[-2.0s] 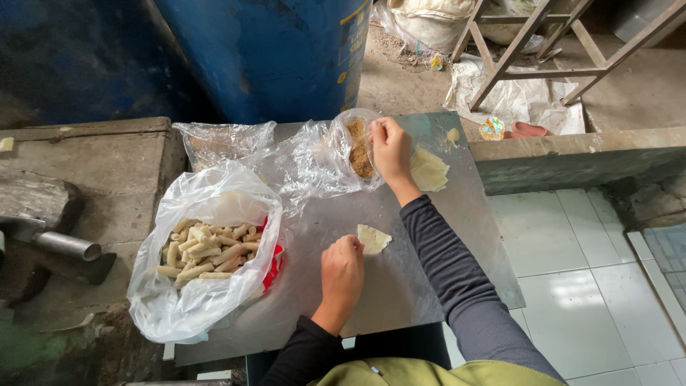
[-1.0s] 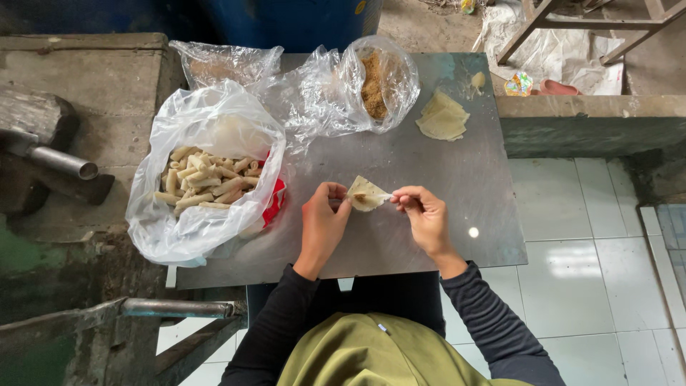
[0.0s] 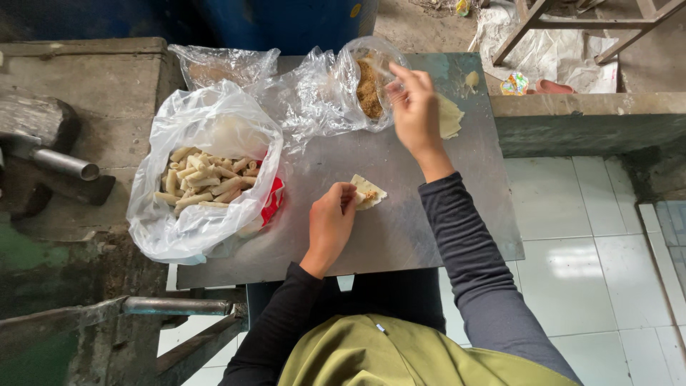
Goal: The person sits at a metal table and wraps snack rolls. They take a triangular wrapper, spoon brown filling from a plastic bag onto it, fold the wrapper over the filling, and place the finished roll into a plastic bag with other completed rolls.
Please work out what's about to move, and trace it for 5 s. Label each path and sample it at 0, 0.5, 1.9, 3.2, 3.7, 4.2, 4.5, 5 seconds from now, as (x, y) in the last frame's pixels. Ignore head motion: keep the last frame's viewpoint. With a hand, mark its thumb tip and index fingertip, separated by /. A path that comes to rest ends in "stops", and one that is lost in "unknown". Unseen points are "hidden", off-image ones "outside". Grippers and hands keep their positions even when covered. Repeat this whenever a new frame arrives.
pale triangular wrapper: (368, 192) (367, 193) (361, 189) (358, 179) (359, 177) (359, 176) (355, 169) (351, 161)
left hand: (356, 197)/(351, 189) (362, 199)/(356, 195) (358, 212)/(358, 201) (358, 186)/(348, 185) (354, 181)/(350, 182) (354, 180)/(351, 177) (346, 154)/(335, 146) (351, 161)/(342, 159)
right hand: (390, 88)/(400, 65) (385, 199)/(390, 193) (372, 205)/(366, 195) (364, 184)/(373, 182) (366, 180)/(368, 177) (365, 179)/(368, 176) (356, 153)/(364, 153) (437, 129)/(440, 114)

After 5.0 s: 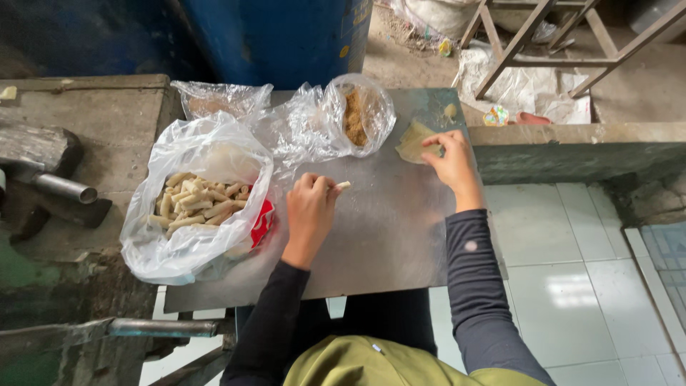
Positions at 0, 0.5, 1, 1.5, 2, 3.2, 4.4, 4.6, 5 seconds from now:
small clear plastic spoon: hidden hidden hidden hidden hidden hidden (392, 126) (385, 172) (363, 190)
pale triangular wrapper: hidden hidden (417, 136) (372, 179) (348, 194) stops
pale triangular wrapper: hidden hidden (432, 145) (418, 150) (384, 188) stops
left hand: (341, 187)/(333, 185) (187, 191)/(160, 185) (423, 131)/(412, 151) (360, 172)/(355, 174) (332, 191)/(326, 191) (337, 198)/(329, 191) (331, 195)/(329, 186) stops
right hand: (423, 157)/(425, 143) (411, 155)/(414, 151) (421, 135)/(422, 136) (422, 135)/(421, 136) (390, 195)/(389, 192) (346, 130)/(346, 118) (433, 124)/(424, 124) (422, 169)/(413, 168) (388, 187)/(379, 185)

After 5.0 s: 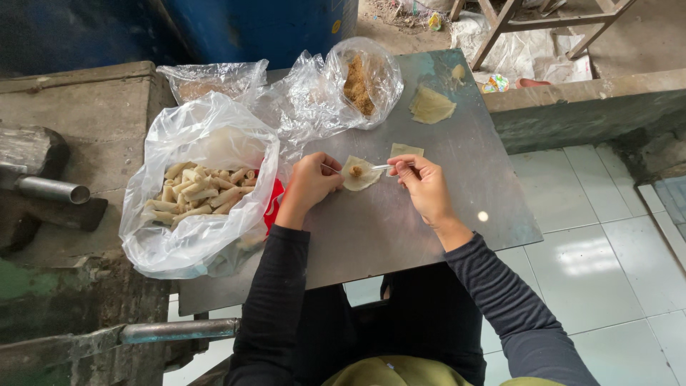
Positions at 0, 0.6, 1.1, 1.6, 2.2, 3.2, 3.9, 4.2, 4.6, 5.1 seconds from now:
small clear plastic spoon: (372, 169) (372, 180) (388, 76) hidden hidden hidden hidden hidden hidden hidden
pale triangular wrapper: (359, 174) (359, 173) (361, 173) (360, 176) (355, 175) (353, 174) (352, 169) (352, 171) (351, 168) (349, 162)
left hand: (340, 177)/(338, 169) (338, 176)/(337, 168) (343, 174)/(341, 166) (353, 181)/(346, 171) (354, 181)/(346, 170) (353, 178)/(344, 171) (352, 176)/(340, 175) (351, 182)/(345, 174) (347, 170)/(340, 165) (339, 160)/(333, 160)
right hand: (398, 164)/(389, 163) (397, 198)/(383, 190) (419, 80)/(409, 75) (379, 174)/(384, 163) (365, 183)/(360, 168) (356, 171)/(357, 166) (356, 172)/(363, 166) (359, 178)/(362, 172) (354, 168)/(360, 164) (353, 157)/(358, 155)

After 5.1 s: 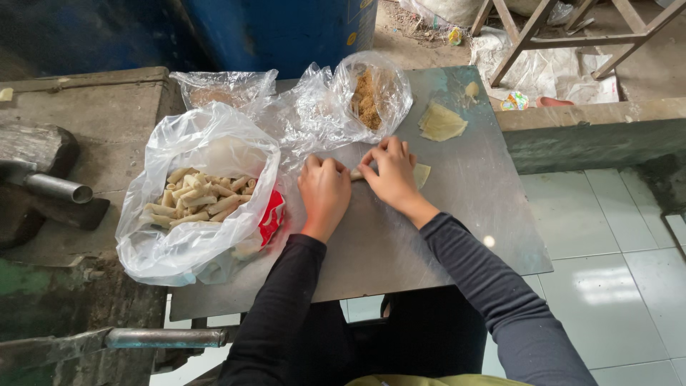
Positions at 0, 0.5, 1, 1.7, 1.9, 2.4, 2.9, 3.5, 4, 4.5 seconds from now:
small clear plastic spoon: hidden hidden hidden hidden hidden hidden (375, 93) (399, 164) (385, 185) (400, 116)
pale triangular wrapper: (356, 174) (353, 165) (282, 151) hidden hidden hidden hidden hidden hidden hidden
pale triangular wrapper: (421, 175) (421, 175) (390, 188) (367, 191) (366, 187) (365, 183) (360, 178) (365, 180) (366, 181) (369, 184)
left hand: (347, 171)/(340, 171) (361, 166)/(348, 162) (283, 161)/(273, 161) (349, 191)/(331, 191) (356, 191)/(341, 191) (359, 192)/(349, 191) (356, 184)/(350, 175) (352, 190)/(346, 176) (354, 186)/(349, 176) (361, 185)/(358, 175)
right hand: (361, 169)/(366, 167) (382, 168)/(391, 161) (403, 189)/(407, 183) (389, 127)/(396, 126) (393, 118)/(397, 108) (354, 105)/(358, 99) (386, 76)/(381, 83) (440, 151)/(429, 157) (413, 188)/(404, 186) (431, 130)/(424, 126)

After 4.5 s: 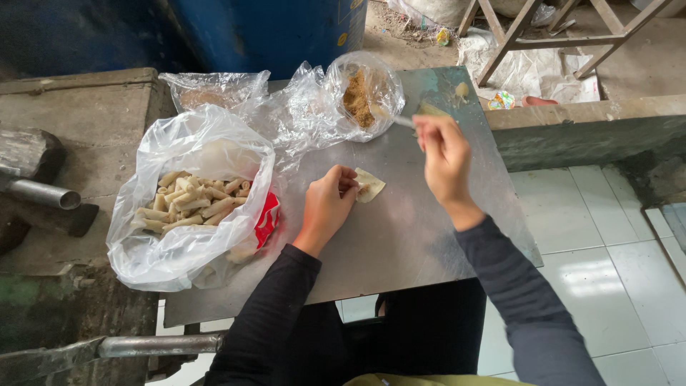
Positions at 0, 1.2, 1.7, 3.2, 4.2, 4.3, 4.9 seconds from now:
pale triangular wrapper: (368, 186) (361, 179) (360, 177) (357, 173) (365, 144) (316, 153) hidden
left hand: (354, 186)/(351, 176) (357, 192)/(357, 190) (359, 182)/(354, 181) (354, 171)/(349, 169) (346, 152)/(348, 146) (359, 154)/(359, 149) (400, 177)/(391, 158)
right hand: (423, 130)/(416, 126) (367, 199)/(363, 187) (364, 179)/(362, 177) (361, 171)/(365, 166) (368, 150)/(364, 146) (329, 156)/(319, 149) outside

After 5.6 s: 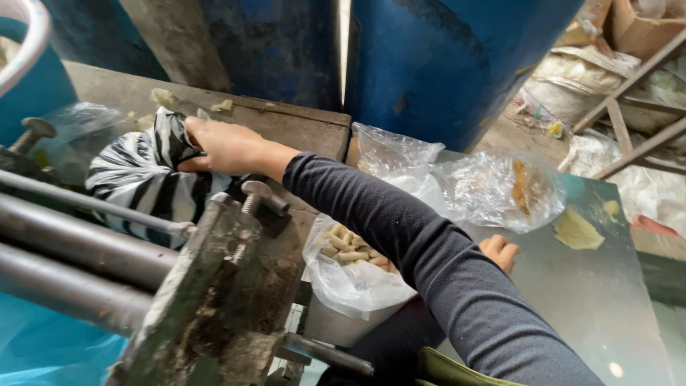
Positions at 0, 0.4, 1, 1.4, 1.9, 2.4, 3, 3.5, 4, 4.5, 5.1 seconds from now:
small clear plastic spoon: hidden hidden hidden hidden hidden hidden (494, 183) (515, 231) (489, 279) (504, 287) (516, 201)
pale triangular wrapper: hidden hidden (547, 223) (574, 217) (482, 268) (481, 273) (478, 273) (477, 274) (478, 274) (480, 273) (484, 274)
black and white striped plastic bag: (152, 177) (168, 164) hidden hidden hidden hidden hidden hidden hidden hidden hidden
left hand: (518, 272)/(519, 256) (503, 268)/(507, 252) (474, 257)/(478, 245) (463, 249)/(465, 238) (460, 258)/(454, 255) (458, 270)/(458, 252) (453, 267)/(458, 245) (454, 268)/(456, 242) (462, 271)/(463, 245) (465, 270)/(467, 245) (468, 267)/(477, 249)
right hand: (168, 172)/(185, 139) (494, 126)/(504, 113) (539, 238)/(542, 235) (590, 208)/(590, 207) (477, 278)/(478, 271) (478, 203)/(479, 194) (509, 177)/(504, 177) (568, 240)/(558, 237) (520, 293)/(513, 287) (530, 313)/(526, 303) (513, 211)/(526, 198)

